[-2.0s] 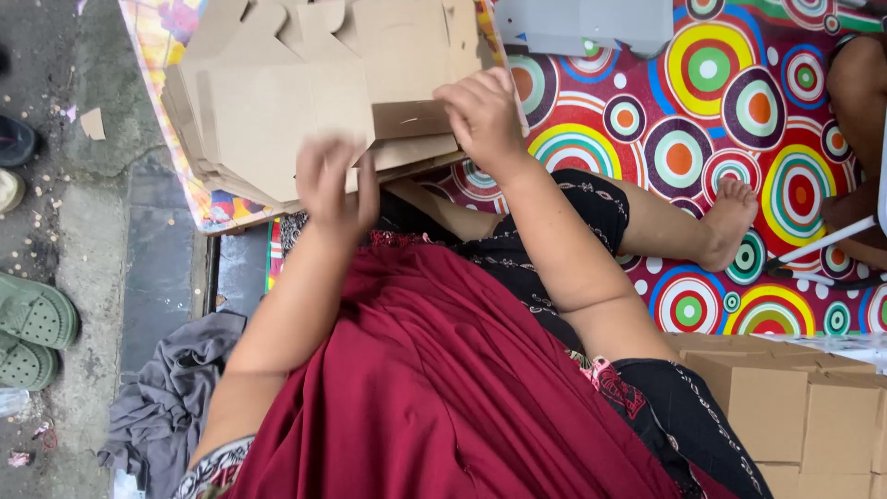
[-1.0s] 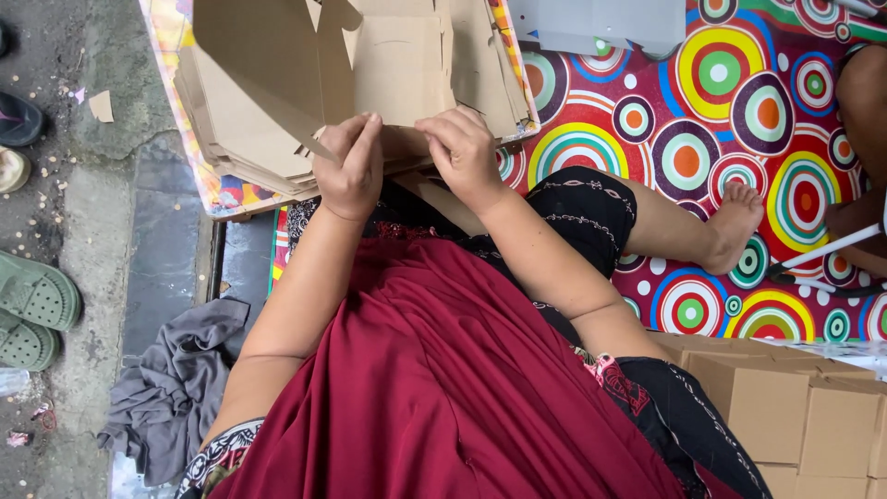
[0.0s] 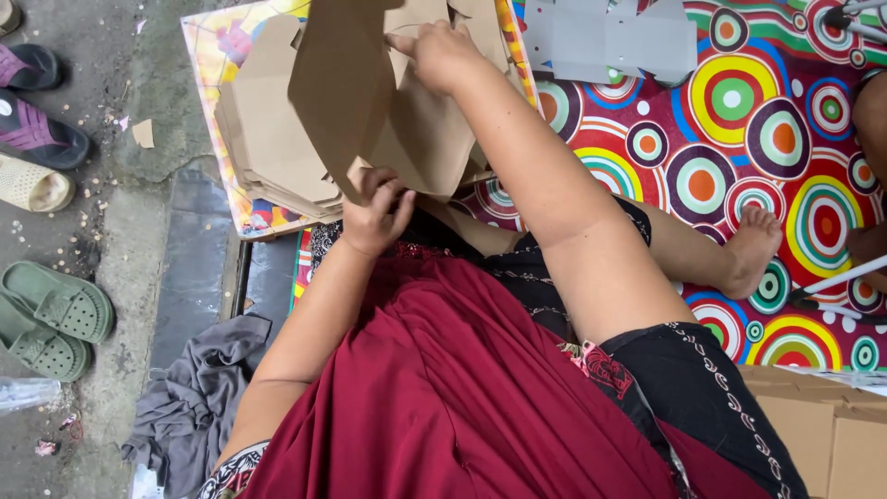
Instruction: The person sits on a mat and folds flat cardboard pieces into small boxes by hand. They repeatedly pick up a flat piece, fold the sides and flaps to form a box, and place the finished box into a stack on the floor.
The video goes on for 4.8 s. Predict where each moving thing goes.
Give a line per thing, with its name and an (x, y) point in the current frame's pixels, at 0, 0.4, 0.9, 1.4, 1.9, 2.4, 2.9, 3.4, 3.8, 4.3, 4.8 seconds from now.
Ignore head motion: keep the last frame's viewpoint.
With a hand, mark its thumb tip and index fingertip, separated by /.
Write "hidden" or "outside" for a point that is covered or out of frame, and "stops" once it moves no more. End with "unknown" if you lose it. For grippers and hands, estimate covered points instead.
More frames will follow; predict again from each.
brown cardboard box blank: (388, 97) (380, 104) (385, 100) (385, 105) (391, 97) (384, 104) (373, 98) (367, 98) (366, 105) (358, 103) (355, 99)
left hand: (411, 189)/(401, 185) (385, 163)/(371, 174) (383, 168)/(371, 176) (381, 167)/(388, 151) (418, 156)/(406, 99) (413, 162)/(405, 126) (419, 166)/(411, 119) (427, 165)/(418, 113) (427, 167)/(420, 110) (423, 178)/(412, 120) (427, 175)/(413, 118)
right hand: (429, 52)/(384, 37) (442, 83)/(417, 62) (436, 128)/(406, 48) (448, 93)/(411, 80) (446, 125)/(429, 120) (499, 135)/(494, 135) (442, 115)/(438, 117) (429, 107)/(425, 108) (431, 110)/(423, 106) (408, 70)/(399, 64) (397, 84)/(390, 87)

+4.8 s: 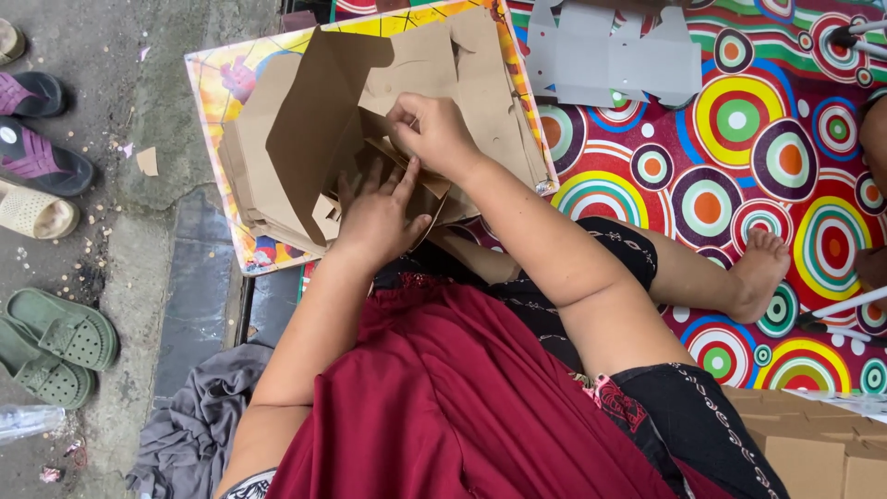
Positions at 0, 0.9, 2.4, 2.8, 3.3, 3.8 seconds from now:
brown cardboard box blank: (358, 141) (367, 152) (400, 182) (401, 167) (394, 146) (394, 150)
left hand: (430, 215)/(416, 158) (274, 224)/(284, 223) (379, 246)/(348, 210) (361, 233)/(342, 190) (352, 208)/(340, 144) (373, 209)/(365, 181)
right hand: (400, 125)/(393, 129) (416, 67)/(405, 20) (438, 192)/(416, 148) (440, 191)/(422, 132) (457, 179)/(430, 131) (447, 190)/(435, 156)

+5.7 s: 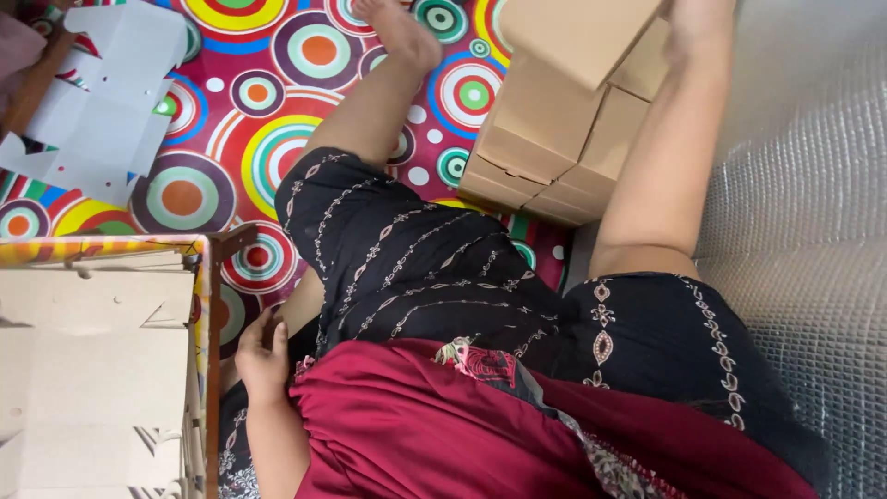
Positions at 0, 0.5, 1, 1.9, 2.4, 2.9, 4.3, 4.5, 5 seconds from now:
brown cardboard box blank: (76, 381) (76, 381) (76, 381) (76, 381) (85, 377) (92, 374) (111, 402) (105, 402) (108, 411)
left hand: (284, 322)/(268, 308) (277, 324)/(263, 310) (276, 329)/(260, 316) (269, 357)/(250, 330) unknown

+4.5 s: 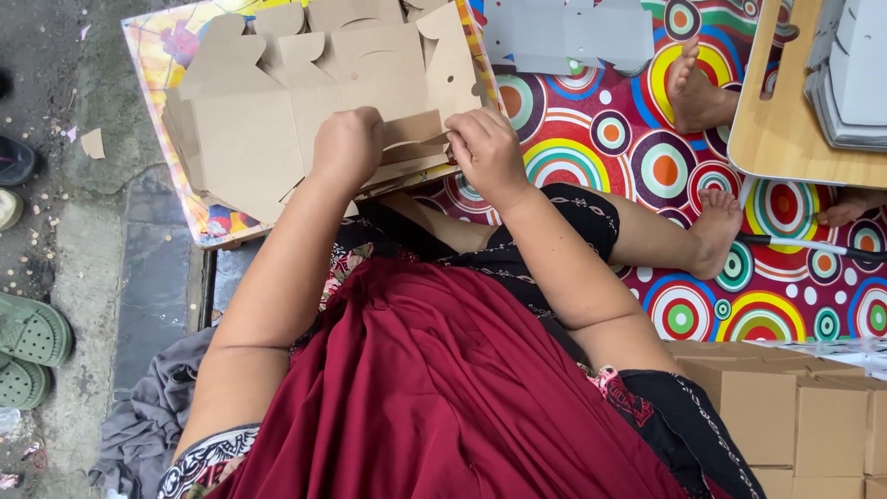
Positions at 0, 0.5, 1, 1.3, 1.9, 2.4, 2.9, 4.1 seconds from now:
brown cardboard box blank: (340, 100) (334, 105) (326, 100) (331, 108) (342, 98) (370, 99) (381, 106) (383, 114)
left hand: (371, 127)/(373, 139) (390, 135)/(388, 141) (375, 130)/(372, 129) (343, 229)/(336, 213) (325, 161)/(312, 146) (374, 180)/(378, 167) (374, 183)/(367, 174) (358, 169)/(354, 160)
right hand: (451, 129)/(445, 128) (415, 136)/(404, 134) (438, 133)/(409, 121) (444, 117)/(432, 114) (432, 164)/(420, 160) (408, 179)/(398, 178) (434, 98)/(430, 95) (445, 117)/(391, 73)

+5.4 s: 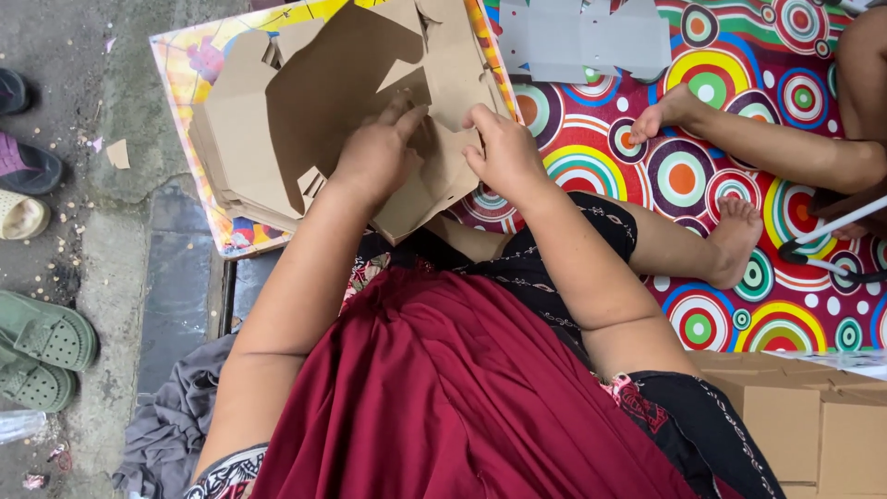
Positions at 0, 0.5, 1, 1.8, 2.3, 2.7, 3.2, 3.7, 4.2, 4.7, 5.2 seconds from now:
brown cardboard box blank: (381, 118) (385, 121) (381, 125) (372, 138) (374, 134) (373, 134) (363, 133) (365, 133) (371, 144) (363, 142) (380, 172)
left hand: (404, 154)/(422, 106) (399, 156)/(404, 114) (390, 171)/(396, 143) (396, 187)/(403, 147) (402, 192)/(409, 150) (408, 203)/(420, 151) (412, 205)/(416, 155) (405, 201)/(414, 155) (412, 190)/(416, 160) (268, 180)/(270, 176) (327, 190)/(298, 136)
right hand: (468, 148)/(470, 128) (488, 156)/(500, 142) (464, 158)/(471, 152) (442, 160)/(440, 155) (441, 158)/(440, 159) (429, 150)/(428, 158) (437, 110)/(439, 98) (422, 121)/(410, 108) (443, 146)/(432, 141) (438, 83)/(433, 78) (432, 149)/(413, 90)

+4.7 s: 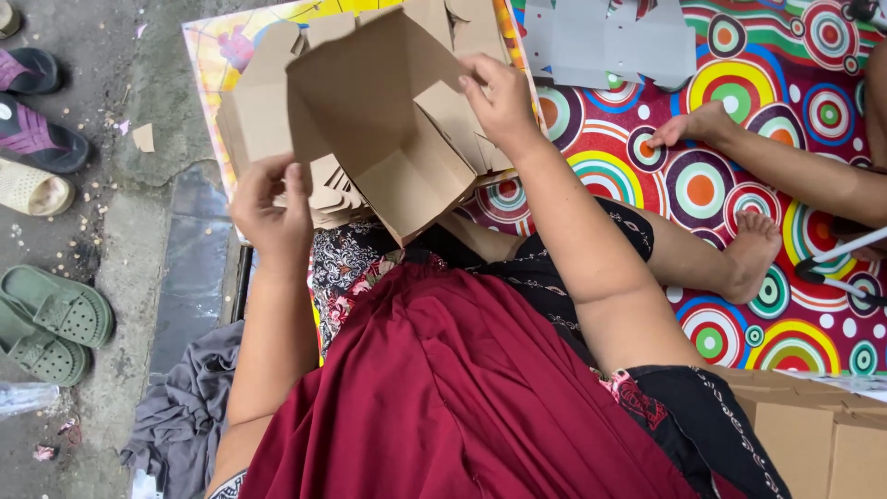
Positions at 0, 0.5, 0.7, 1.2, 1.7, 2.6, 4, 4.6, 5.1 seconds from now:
brown cardboard box blank: (388, 136) (402, 166) (394, 165) (398, 169) stops
left hand: (294, 168)/(296, 164) (349, 181)/(325, 126) (346, 182)/(324, 128) (351, 186)/(329, 137) (353, 207)/(342, 159) (357, 188)/(339, 151) (374, 214)/(364, 186) (385, 236)/(372, 202) (375, 223)/(368, 202)
right hand: (465, 81)/(459, 76) (454, 146)/(439, 87) (447, 150)/(434, 100) (458, 144)/(437, 94) (445, 179)/(437, 129) (423, 121)/(419, 107) (455, 192)/(442, 152) (452, 202)/(440, 169) (442, 214)/(433, 192)

